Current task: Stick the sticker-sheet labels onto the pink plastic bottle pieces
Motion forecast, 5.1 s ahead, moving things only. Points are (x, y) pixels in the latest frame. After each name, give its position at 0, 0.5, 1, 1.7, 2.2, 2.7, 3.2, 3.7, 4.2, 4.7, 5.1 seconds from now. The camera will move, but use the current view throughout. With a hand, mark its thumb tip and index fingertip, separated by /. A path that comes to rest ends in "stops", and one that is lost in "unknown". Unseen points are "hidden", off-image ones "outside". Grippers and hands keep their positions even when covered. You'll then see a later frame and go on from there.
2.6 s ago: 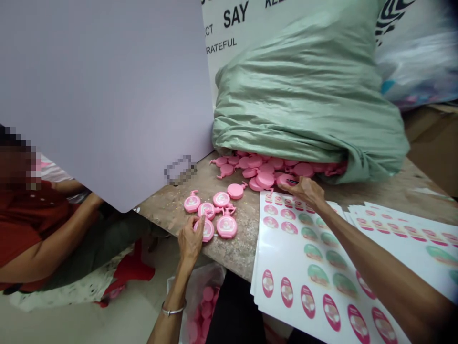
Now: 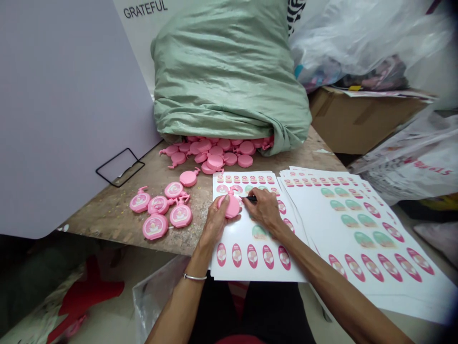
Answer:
black tweezers: (250, 199) (251, 186) (246, 205) (243, 204) (243, 204) (242, 192) (200, 177) (200, 173) (192, 173) (239, 200) (235, 197)
pink plastic bottle piece: (230, 206) (222, 207) (224, 209) (222, 209) (221, 209) (215, 211) (164, 203) (159, 194) stops
pink plastic bottle piece: (188, 178) (188, 178) (188, 178) (188, 178) (188, 178) (188, 178) (188, 178) (188, 178) (183, 170) (224, 239) (206, 234)
round pink sticker: (241, 202) (237, 189) (225, 206) (223, 206) (222, 206) (217, 210) (195, 203) (177, 196) (162, 191) stops
left hand: (230, 196)/(231, 196) (222, 197)/(225, 195) (208, 197)/(224, 195) (206, 197)/(224, 197) (205, 197)/(223, 196) (214, 203)/(216, 201) (164, 199)/(161, 196) (178, 202)/(169, 190) (177, 217)/(179, 205) (229, 229)/(229, 226) (208, 225)/(211, 220)
right hand: (244, 198)/(249, 198) (247, 187)/(254, 192) (234, 203)/(231, 200) (233, 203)/(231, 200) (231, 203)/(230, 202) (224, 203)/(233, 186) (199, 185)/(198, 171) (196, 179)/(198, 176) (191, 178)/(194, 178) (231, 202)/(237, 208) (232, 195)/(235, 198)

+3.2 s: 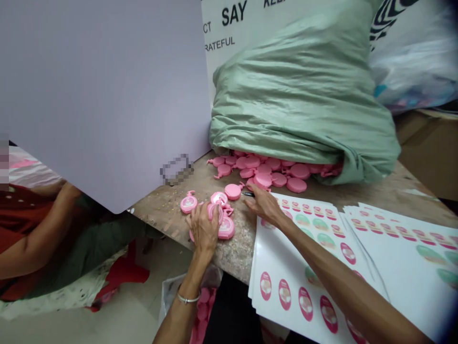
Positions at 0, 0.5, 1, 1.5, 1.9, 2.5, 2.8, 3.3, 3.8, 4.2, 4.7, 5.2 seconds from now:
black tweezers: (248, 193) (248, 189) (241, 187) (297, 230) (286, 224) (284, 220) (284, 221) stops
pink plastic bottle piece: (214, 211) (208, 201) stops
pink plastic bottle piece: (233, 192) (233, 192) (232, 183) (277, 270) (255, 256) (221, 234) (262, 228) stops
round pink sticker: (244, 219) (225, 207) (210, 199) stops
left hand: (216, 207)/(212, 203) (225, 213)/(218, 199) (228, 229)/(231, 217) (288, 260)/(283, 256) (261, 248)/(260, 242) (226, 227)/(222, 218) (267, 219)/(263, 217) stops
right hand: (246, 201)/(246, 186) (243, 193)/(245, 191) (240, 192)/(241, 192) (288, 229)/(294, 238) (283, 220)/(286, 225) (284, 218)/(285, 221) (283, 221)/(283, 223) (284, 224)/(283, 228) stops

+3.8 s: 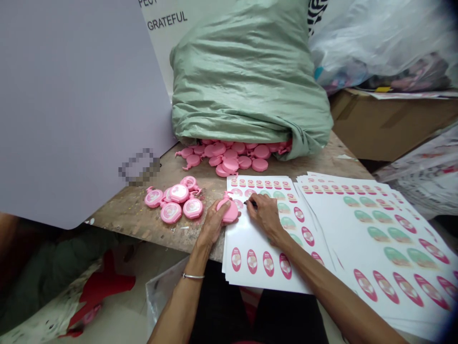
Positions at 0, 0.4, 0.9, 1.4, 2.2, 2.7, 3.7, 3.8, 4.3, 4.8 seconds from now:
black tweezers: (250, 203) (250, 201) (249, 201) (250, 202) (254, 196) (244, 192) (255, 225) (255, 225) (253, 224) (251, 222)
pink plastic bottle piece: (228, 211) (229, 211) (229, 211) (229, 211) (229, 212) (228, 212) (234, 230) stops
round pink sticker: (239, 204) (239, 204) (239, 204) (239, 204) (239, 204) (234, 198) (233, 232) (234, 232) (233, 229) (231, 227)
left hand: (231, 202)/(231, 200) (231, 202)/(231, 200) (232, 203)/(232, 200) (232, 202)/(232, 200) (231, 204)/(231, 201) (231, 206)/(230, 201) (223, 217)/(233, 214) (223, 217)/(234, 214) (220, 214)/(234, 213) (235, 225)/(236, 218)
right hand: (250, 202)/(250, 206) (250, 201)/(250, 205) (248, 201)/(250, 205) (248, 202)/(250, 206) (250, 195)/(253, 199) (236, 193)/(248, 197) (243, 228)/(239, 223) (243, 227)/(239, 223) (242, 226)/(239, 222) (242, 225)/(241, 218)

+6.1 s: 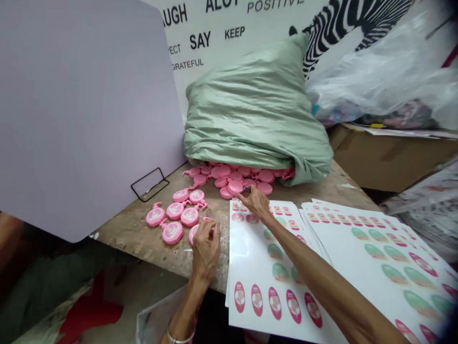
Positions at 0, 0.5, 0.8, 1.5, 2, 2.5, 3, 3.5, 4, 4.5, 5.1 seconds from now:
black tweezers: (247, 189) (253, 188) (271, 245) (269, 221) (271, 225) (272, 226) (270, 225) (268, 217) (277, 212) (276, 238) (276, 237)
pink plastic bottle piece: (235, 186) (242, 186) (245, 240) (250, 227) (250, 226) (250, 227) (249, 228) (247, 227) (245, 228) (249, 237) (248, 236)
round pink sticker: (252, 218) (252, 218) (252, 218) hidden hidden hidden hidden (259, 222) (261, 213) (251, 234) (249, 234)
left hand: (217, 226)/(222, 228) (222, 229)/(225, 233) (249, 232)/(248, 230) (254, 217)/(251, 218) (252, 216)/(251, 219) (252, 216)/(251, 219) (253, 216)/(251, 219) (249, 217)/(248, 217) (241, 216)/(245, 217) (237, 222)/(250, 222) (235, 222)/(250, 221)
right hand: (237, 193)/(246, 188) (245, 190)/(247, 198) (264, 246)/(264, 242) (270, 220)/(269, 222) (270, 225)/(269, 227) (268, 224)/(269, 227) (266, 223)/(269, 225) (260, 217)/(270, 222) (271, 211)/(271, 215) (263, 236)/(258, 231) (261, 236)/(258, 230)

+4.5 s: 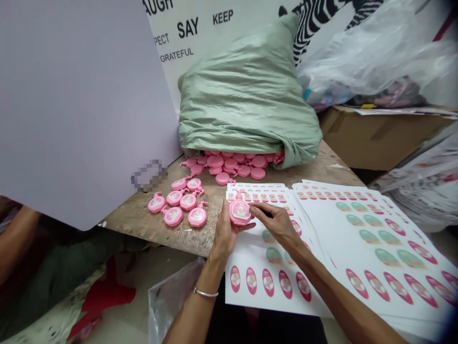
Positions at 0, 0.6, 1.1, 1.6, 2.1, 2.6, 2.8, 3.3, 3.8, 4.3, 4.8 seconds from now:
black tweezers: (262, 210) (263, 210) (262, 210) (261, 209) (253, 194) (233, 176) (243, 185) (256, 206) (250, 202) (249, 206) (247, 194)
pink plastic bottle piece: (240, 212) (239, 212) (239, 212) (238, 212) (218, 212) (187, 199) (174, 205) stops
pink plastic bottle piece: (223, 178) (223, 178) (223, 178) (223, 178) (223, 178) (221, 177) (225, 193) (229, 216) (233, 207) (232, 210) (230, 212)
round pink sticker: (241, 210) (240, 210) (240, 210) (240, 210) (220, 211) (187, 197) (174, 203) stops
round pink sticker: (231, 198) (231, 198) (231, 198) (231, 198) (231, 198) (231, 198) (231, 198) (231, 198) (234, 196) (236, 194) (238, 192)
left hand: (228, 200)/(241, 200) (227, 200)/(240, 200) (226, 199)/(241, 200) (239, 203)/(243, 203) (210, 203)/(213, 204) (188, 192)/(186, 189) (213, 195)/(212, 191) (233, 209)/(233, 212) (237, 198)/(238, 199) (235, 203)/(237, 202) (233, 204)/(235, 205)
right hand: (251, 210)/(248, 207) (249, 210)/(248, 207) (248, 209)/(247, 206) (247, 209)/(247, 207) (239, 199)/(246, 189) (232, 179)/(232, 177) (238, 190)/(235, 187) (252, 203)/(253, 208) (250, 201)/(250, 203) (245, 205)/(249, 205) (241, 189)/(250, 196)

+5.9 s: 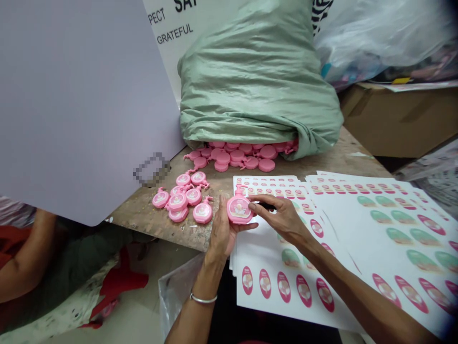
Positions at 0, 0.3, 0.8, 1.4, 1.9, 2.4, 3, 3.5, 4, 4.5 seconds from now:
black tweezers: (265, 204) (264, 205) (264, 204) (263, 203) (264, 203) (261, 200) (278, 161) (276, 185) (294, 211) (346, 250)
pink plastic bottle piece: (240, 209) (240, 210) (239, 210) (240, 209) (240, 209) (237, 209) (195, 200) (209, 192) stops
pink plastic bottle piece: (266, 164) (266, 164) (266, 164) (266, 164) (266, 164) (266, 164) (267, 164) (263, 187) (240, 216) (245, 235)
round pink sticker: (240, 207) (240, 208) (240, 208) (240, 207) (240, 207) (240, 208) (194, 199) (209, 190) stops
left hand: (225, 195)/(241, 195) (224, 196)/(241, 197) (224, 195)/(244, 199) (223, 194)/(244, 199) (224, 194)/(244, 197) (238, 199)/(238, 197) (191, 190)/(189, 191) (254, 187)/(255, 192) (245, 206)/(242, 205) (254, 228)/(249, 225)
right hand: (249, 205)/(246, 200) (249, 205)/(246, 201) (249, 206)/(246, 201) (249, 205)/(246, 200) (249, 204)/(247, 199) (251, 201)/(255, 191) (265, 167)/(277, 160) (261, 192)/(270, 184) (290, 212)/(292, 205) (333, 253)/(345, 246)

